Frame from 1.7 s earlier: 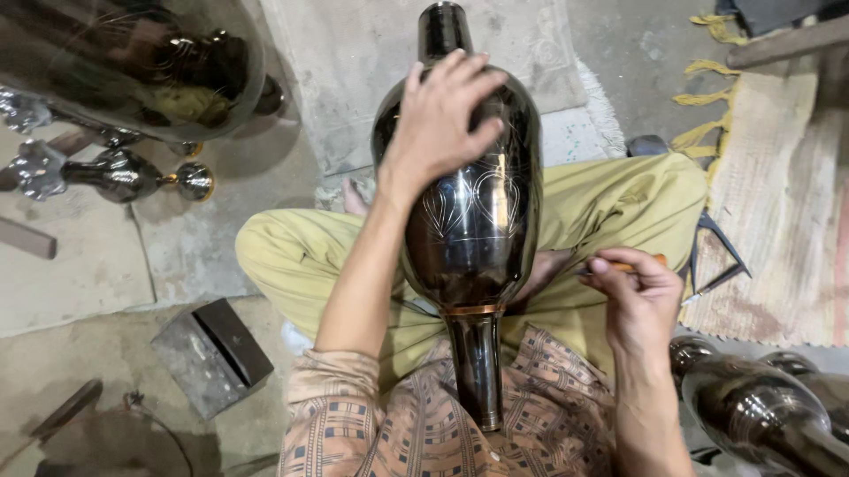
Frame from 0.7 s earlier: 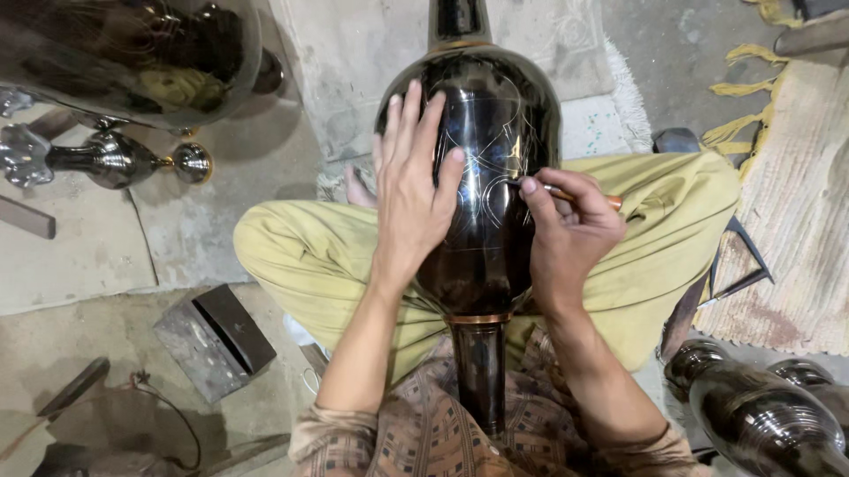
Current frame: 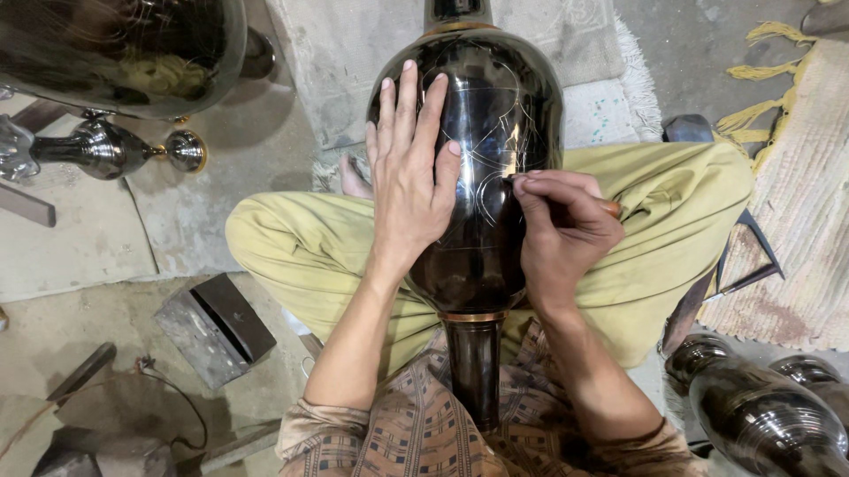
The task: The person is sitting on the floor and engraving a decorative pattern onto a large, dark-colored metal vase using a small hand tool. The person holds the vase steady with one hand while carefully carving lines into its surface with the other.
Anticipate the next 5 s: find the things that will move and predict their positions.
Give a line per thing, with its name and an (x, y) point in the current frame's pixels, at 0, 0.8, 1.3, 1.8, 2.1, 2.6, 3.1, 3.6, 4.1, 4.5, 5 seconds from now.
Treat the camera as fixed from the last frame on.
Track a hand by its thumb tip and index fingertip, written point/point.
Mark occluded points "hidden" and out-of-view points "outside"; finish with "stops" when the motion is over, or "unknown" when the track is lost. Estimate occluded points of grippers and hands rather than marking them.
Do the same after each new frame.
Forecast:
left hand: (450, 145)/(437, 78) (455, 142)/(440, 83) (455, 139)/(444, 78) (455, 141)/(444, 80) (458, 139)/(443, 84) (453, 143)/(444, 83) (456, 145)/(447, 89) (458, 142)/(451, 90) (460, 144)/(448, 85) stops
right hand: (520, 181)/(528, 182) (520, 184)/(528, 184) (518, 186)/(524, 189) (518, 186)/(522, 194) (519, 187)/(522, 192) (516, 197)/(521, 202) (517, 197)/(525, 204) (519, 203)/(527, 208) (525, 206)/(534, 214) (532, 207)/(536, 218) (536, 211)/(541, 224)

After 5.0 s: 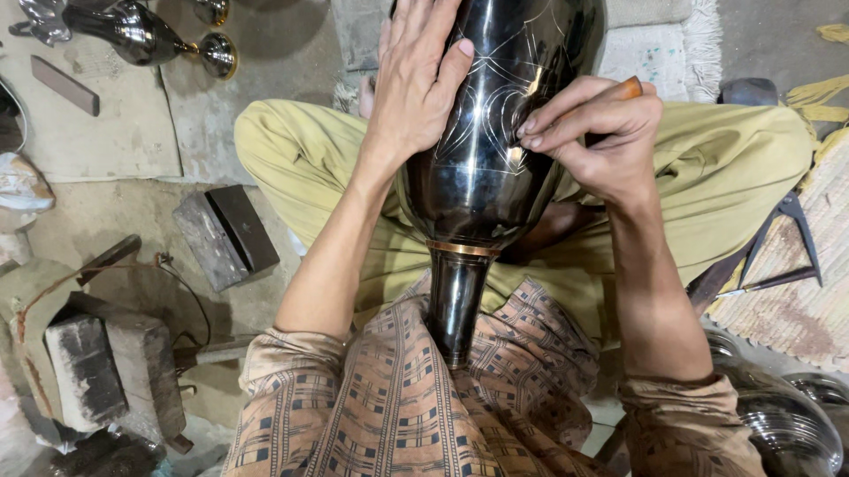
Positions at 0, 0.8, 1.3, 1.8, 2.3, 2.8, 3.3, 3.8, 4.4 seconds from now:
large dark engraved metal vase: (486, 101) (492, 98) (491, 97) (494, 103) (493, 102) (510, 109) (495, 104) stops
orange-handled engraving tool: (581, 110) (589, 112) (591, 122) (609, 129) (620, 140) (622, 82) (556, 30) (562, 34) (569, 40)
left hand: (465, 43)/outside (469, 37)/outside (467, 39)/outside (470, 46)/outside (403, 22)/outside (410, 43)/(398, 4) outside (447, 3)/outside (443, 1)/outside
right hand: (536, 127)/(537, 138) (548, 129)/(547, 143) (548, 138)/(549, 150) (566, 149)/(572, 147) (607, 88)/(611, 79) (576, 107)/(596, 40) (508, 77)/(500, 44) (512, 74)/(509, 64) (516, 73)/(511, 67)

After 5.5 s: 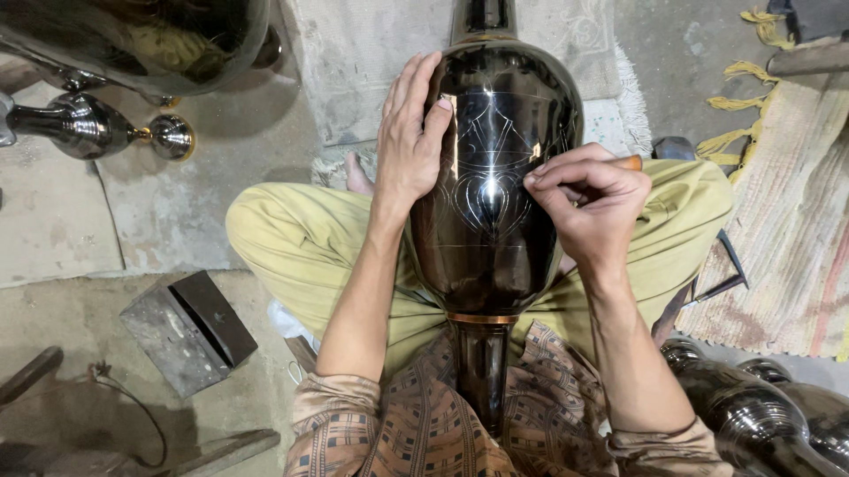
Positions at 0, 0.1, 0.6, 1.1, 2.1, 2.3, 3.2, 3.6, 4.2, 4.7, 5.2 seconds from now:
orange-handled engraving tool: (584, 171) (583, 172) (583, 182) (584, 191) (576, 216) (578, 216) (566, 234) (560, 242) (551, 256) (545, 262) (599, 215)
left hand: (444, 99)/(431, 53) (444, 100)/(431, 52) (443, 98)/(432, 53) (442, 100)/(431, 52) (439, 100)/(430, 53) (440, 101)/(429, 54) (437, 102)/(426, 56) (436, 103)/(425, 57) (435, 104)/(424, 58) (437, 102)/(426, 57) (415, 89)/(398, 63)
right hand: (531, 179)/(539, 180) (530, 178)/(540, 179) (532, 181)/(542, 186) (533, 183)/(540, 192) (522, 207)/(532, 214) (526, 204)/(536, 211) (515, 219)/(522, 226) (510, 225)/(516, 235) (502, 240)/(505, 251) (501, 248)/(499, 258) (596, 189)/(576, 201)

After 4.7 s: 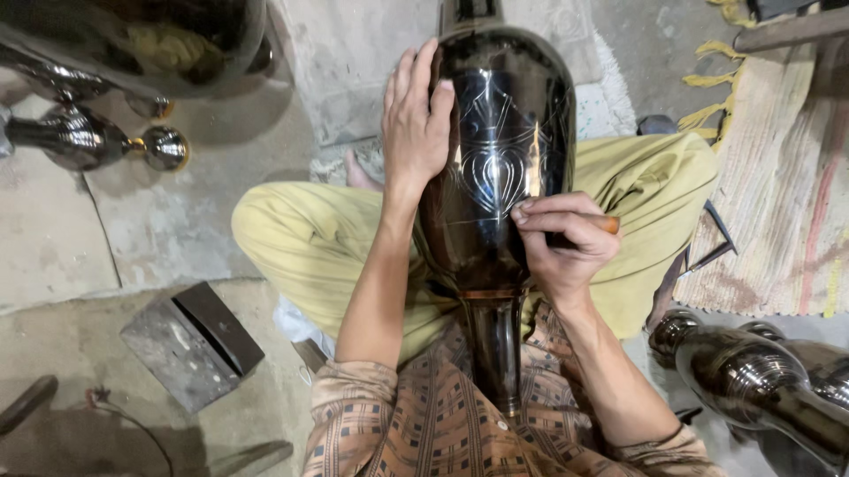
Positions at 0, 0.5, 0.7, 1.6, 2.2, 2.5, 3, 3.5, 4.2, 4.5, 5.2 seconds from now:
large dark engraved metal vase: (488, 160) (490, 157) (488, 156) (492, 146) (479, 149) (475, 150) (469, 154) (475, 153) (471, 139) stops
orange-handled engraving tool: (566, 217) (602, 181) (594, 179) (604, 225) (619, 225) (620, 229) (630, 228) (615, 177) (563, 146) stops
left hand: (443, 81)/(428, 40) (423, 68)/(400, 49) (428, 81)/(398, 56) (410, 116)/(391, 73) (572, 288)/(567, 230) (469, 221)/(435, 150) (444, 229)/(396, 168) (457, 187)/(411, 134) stops
right hand: (521, 211)/(522, 219) (598, 156)/(578, 170) (579, 156)/(563, 189) (584, 209)/(581, 196) (594, 208)/(596, 192) (594, 212)/(596, 197) (603, 211)/(606, 195) (578, 177)/(595, 146) (522, 139)/(533, 124) (518, 141)/(528, 131) (517, 138)/(524, 133)

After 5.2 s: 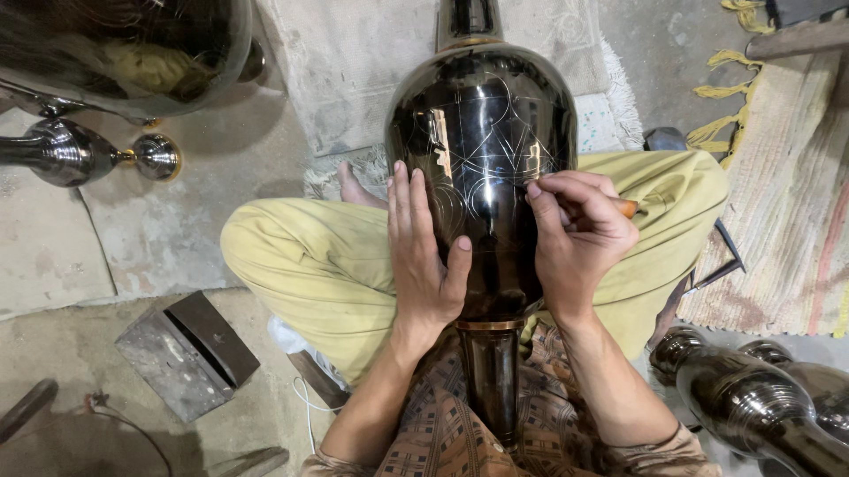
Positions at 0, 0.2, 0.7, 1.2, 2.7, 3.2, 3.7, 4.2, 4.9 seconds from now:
orange-handled engraving tool: (581, 199) (580, 201) (576, 201) (573, 199) (566, 193) (564, 190) (565, 192) (569, 195) (575, 202)
right hand: (533, 184)/(542, 182) (531, 186)/(540, 184) (529, 188)/(536, 186) (526, 190)/(531, 189) (518, 193)/(522, 194) (519, 201)/(520, 202) (516, 206)/(521, 206) (521, 208)/(525, 208) (530, 212)/(533, 216)

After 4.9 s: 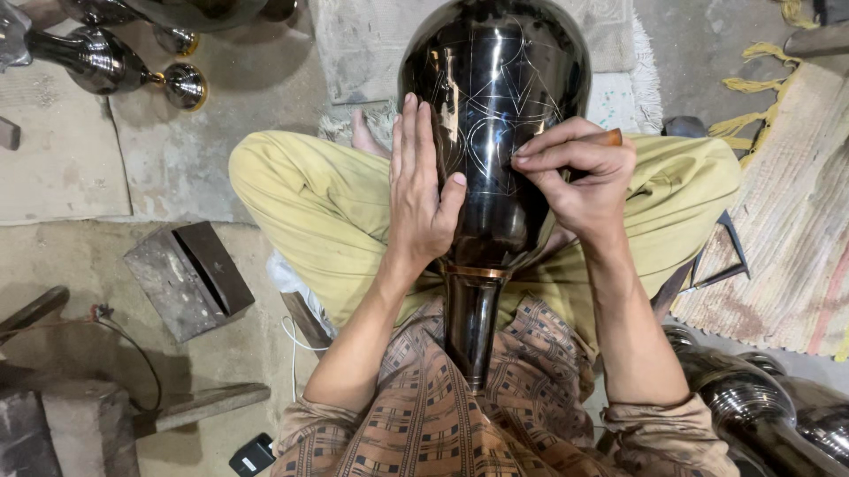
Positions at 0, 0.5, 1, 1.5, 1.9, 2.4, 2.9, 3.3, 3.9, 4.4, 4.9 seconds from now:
orange-handled engraving tool: (568, 150) (572, 159) (573, 160) (586, 91) (586, 89) (591, 96) (595, 108) (598, 117) (597, 135) (592, 144) (588, 154)
right hand: (523, 158)/(524, 160) (526, 171)/(529, 171) (532, 179)/(534, 180) (537, 114)/(541, 102) (539, 111)/(543, 108) (546, 115)/(546, 113) (548, 121)/(552, 120) (552, 128)/(556, 126) (545, 134)/(558, 137) (544, 136)/(555, 141) (539, 142)/(549, 151)

